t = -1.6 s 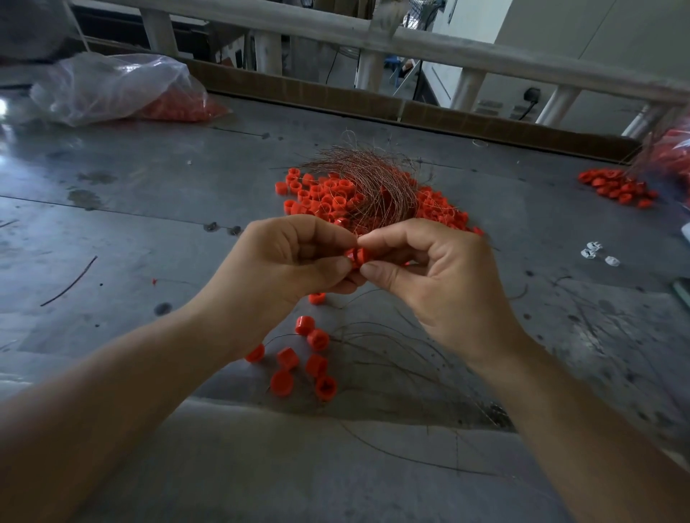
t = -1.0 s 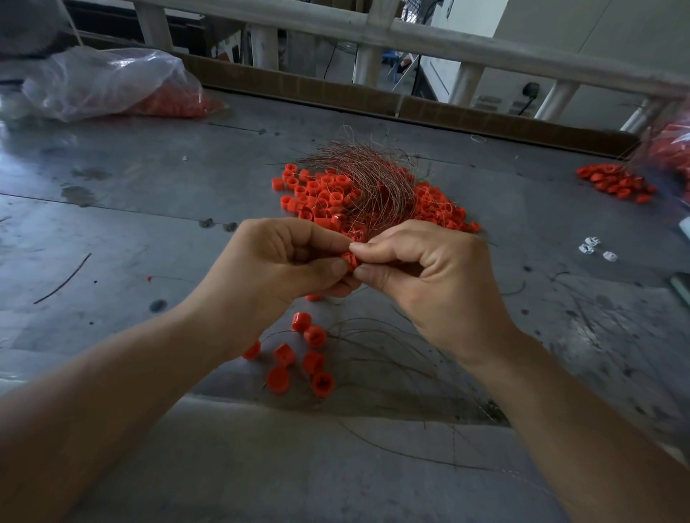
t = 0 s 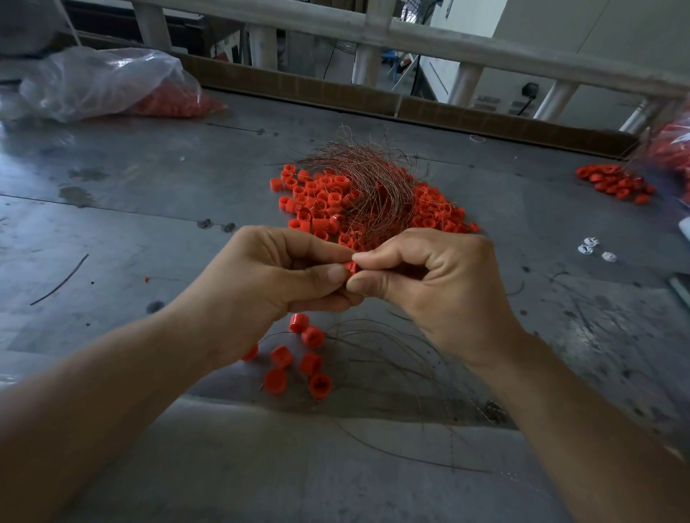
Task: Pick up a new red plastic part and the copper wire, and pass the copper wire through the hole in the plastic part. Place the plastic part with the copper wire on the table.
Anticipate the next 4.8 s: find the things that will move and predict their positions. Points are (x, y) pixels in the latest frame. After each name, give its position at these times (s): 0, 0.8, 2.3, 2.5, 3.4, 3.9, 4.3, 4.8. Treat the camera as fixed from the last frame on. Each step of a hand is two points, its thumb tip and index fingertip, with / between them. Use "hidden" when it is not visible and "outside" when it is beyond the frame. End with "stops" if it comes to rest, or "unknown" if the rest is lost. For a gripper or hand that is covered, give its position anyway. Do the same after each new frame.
red plastic cap: (351, 269) (361, 279) hidden hidden (319, 322) stops
red plastic cap: hidden hidden hidden hidden (295, 241) (290, 244) (319, 251) (350, 251)
thin copper wire: hidden hidden (358, 329) (360, 332) (392, 316) stops
thin copper wire: hidden hidden hidden hidden hidden (394, 237) (387, 229) (366, 246)
left hand: (342, 285)/(370, 269) (393, 319)/(381, 222) (344, 333)/(348, 306) (349, 332)/(349, 310) (301, 245)/(308, 232) (316, 250)/(324, 236) (336, 258)/(340, 244) (359, 274)/(378, 230)
right hand: (343, 279)/(345, 242) (341, 288)/(338, 277) (370, 311)/(378, 326) (358, 329)/(388, 334) (383, 242)/(378, 225) (402, 241)/(403, 236) (398, 226)/(396, 225) (368, 248)/(367, 241)

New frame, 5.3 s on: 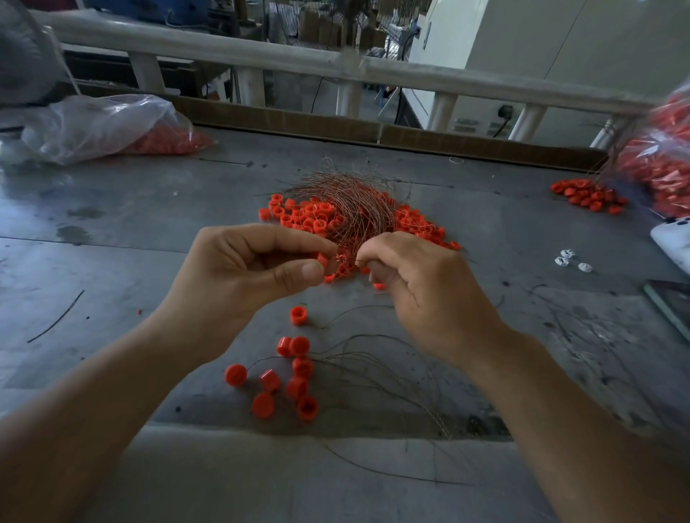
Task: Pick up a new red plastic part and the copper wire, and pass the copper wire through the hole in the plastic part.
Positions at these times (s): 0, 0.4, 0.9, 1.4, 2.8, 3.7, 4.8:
red plastic cap: (321, 260) (323, 259) (322, 272) (321, 274) (335, 269) (335, 274) (338, 289)
thin copper wire: (347, 262) (346, 256) (349, 260) (350, 262) (351, 266) (355, 287) (380, 303)
left hand: (328, 276)/(337, 244) (325, 282)/(339, 248) (336, 299)/(347, 266) (335, 307)/(337, 267) (317, 285)/(352, 247) (320, 290)/(345, 268) (330, 302)/(348, 280)
right hand: (367, 261)/(354, 259) (361, 255)/(356, 257) (361, 256)/(357, 263) (357, 254)/(359, 265) (343, 269)/(347, 280) (340, 291)/(361, 281) (381, 260)/(380, 257)

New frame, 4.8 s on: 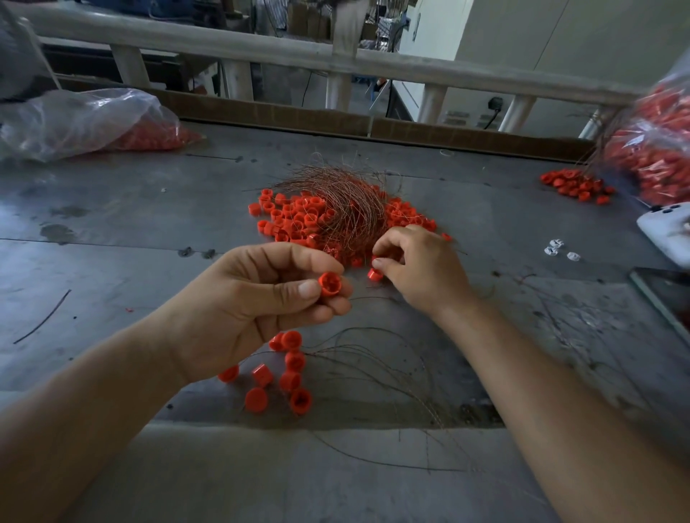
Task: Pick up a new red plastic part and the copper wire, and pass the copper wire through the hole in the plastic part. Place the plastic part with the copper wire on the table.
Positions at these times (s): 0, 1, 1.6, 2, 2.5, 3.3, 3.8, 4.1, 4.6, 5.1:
red plastic cap: (330, 284) (324, 274) (322, 267) (316, 268) (318, 275) (323, 282) (332, 291) (328, 301) (319, 296) (286, 263)
thin copper wire: (372, 297) (405, 281) hidden hidden hidden hidden hidden hidden hidden (330, 276)
small red plastic insert: (376, 273) (400, 228) (352, 250) (325, 266) hidden hidden hidden hidden hidden hidden
left hand: (322, 296)/(339, 274) (314, 286)/(332, 263) (310, 284)/(329, 262) (311, 282)/(330, 263) (312, 290)/(327, 268) (311, 299)/(341, 279) (351, 318)/(346, 235) (349, 319)/(352, 230) (337, 292)/(342, 238) (319, 313)/(311, 276)
right hand: (374, 255)/(372, 251) (395, 224)/(392, 217) (339, 260)/(344, 243) (316, 277)/(311, 243) (317, 284)/(317, 252) (310, 293)/(311, 262) (312, 291)/(313, 287) (320, 305)/(316, 305) (298, 312)/(301, 265) (340, 278)/(343, 284)

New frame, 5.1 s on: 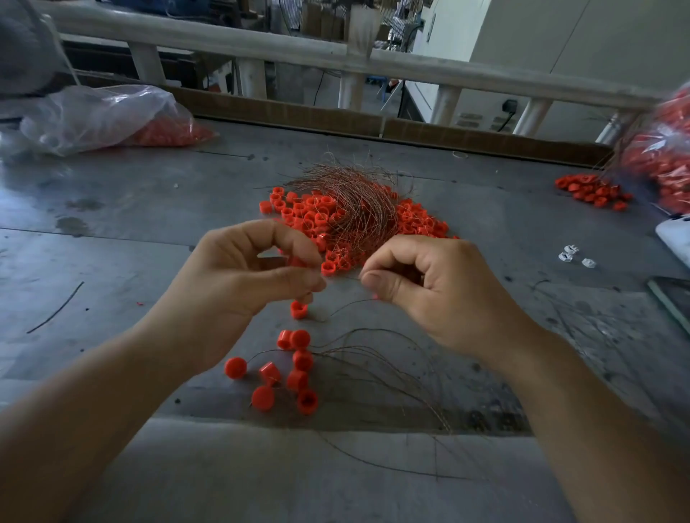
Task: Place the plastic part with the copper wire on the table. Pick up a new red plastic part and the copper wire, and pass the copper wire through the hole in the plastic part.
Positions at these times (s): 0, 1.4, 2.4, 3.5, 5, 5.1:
red plastic cap: (299, 262) (281, 357) stops
red plastic cap: hidden (276, 272) hidden (346, 300) (319, 259) (321, 260)
thin copper wire: hidden hidden (366, 263) (331, 261) (350, 247) (351, 246)
left hand: (331, 314)/(324, 276) (268, 260)/(279, 261) (295, 264)/(306, 257) (356, 313)/(371, 291) (329, 287)/(334, 248) (329, 285)/(337, 249)
right hand: (353, 279)/(355, 285) (382, 275)/(395, 285) (378, 263)/(371, 256) (343, 248)/(338, 241) (369, 240)/(353, 226) (369, 241)/(356, 234)

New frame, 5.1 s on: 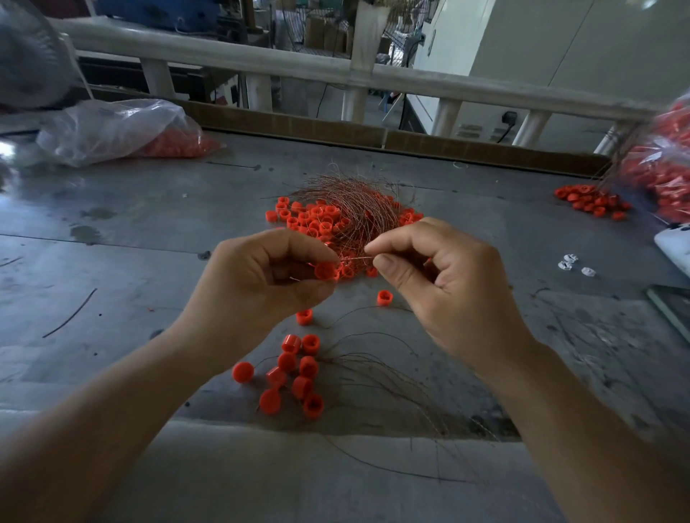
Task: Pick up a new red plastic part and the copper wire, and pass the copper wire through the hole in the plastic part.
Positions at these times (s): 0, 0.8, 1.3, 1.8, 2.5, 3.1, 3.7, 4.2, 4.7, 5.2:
red plastic cap: (326, 271) (334, 271) (344, 271) (342, 272) (339, 279) (337, 278) (341, 282) (340, 281) (337, 279) (333, 276)
thin copper wire: (355, 258) (349, 271) (359, 268) (361, 269) (369, 312) (369, 324) (373, 326) (372, 327) (367, 327) (357, 331)
small red plastic insert: hidden hidden hidden hidden hidden (397, 273) (404, 246) (381, 256) (374, 261) (349, 272)
left hand: (334, 294)/(341, 260) (336, 298)/(355, 258) (342, 289)/(362, 251) (340, 290)/(359, 254) (329, 300)/(354, 276) (326, 300)/(351, 273) (346, 299)/(354, 272) (336, 290)/(353, 272) (325, 295)/(354, 270) (323, 294)/(345, 267)
right hand: (372, 253)/(359, 246) (347, 266)/(351, 276) (356, 261)/(362, 274) (364, 267)/(357, 277) (357, 276)/(365, 275) (398, 264)/(390, 254) (404, 246)/(395, 241) (385, 259)/(368, 255) (378, 261)/(360, 256) (340, 279)/(343, 262)

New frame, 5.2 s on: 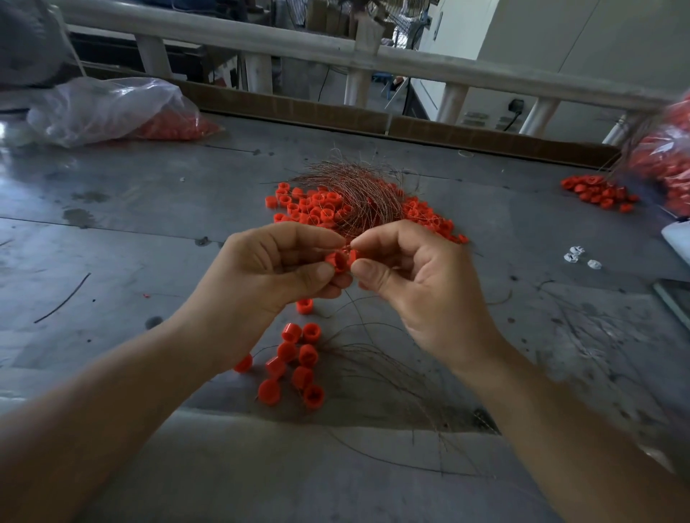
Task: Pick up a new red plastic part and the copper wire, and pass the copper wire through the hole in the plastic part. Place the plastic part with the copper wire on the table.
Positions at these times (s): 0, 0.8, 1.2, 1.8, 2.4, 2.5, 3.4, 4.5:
red plastic cap: (336, 261) (337, 273) (343, 275) (346, 284) (349, 286) (349, 287) (329, 241) (310, 325)
thin copper wire: (361, 318) hidden hidden hidden hidden hidden (347, 266) (355, 322)
left hand: (327, 279)/(350, 252) (333, 287)/(358, 268) (337, 294)/(361, 271) (348, 303)/(366, 260) (361, 308)/(360, 218) (366, 308)/(361, 217) (327, 281)/(328, 257) (290, 255)/(291, 213)
right hand: (344, 264)/(348, 246) (338, 277)/(338, 256) (334, 278)/(340, 265) (333, 293)/(330, 251) (332, 290)/(335, 292) (329, 292)/(333, 292) (359, 268)/(362, 275) (360, 300)/(368, 305)

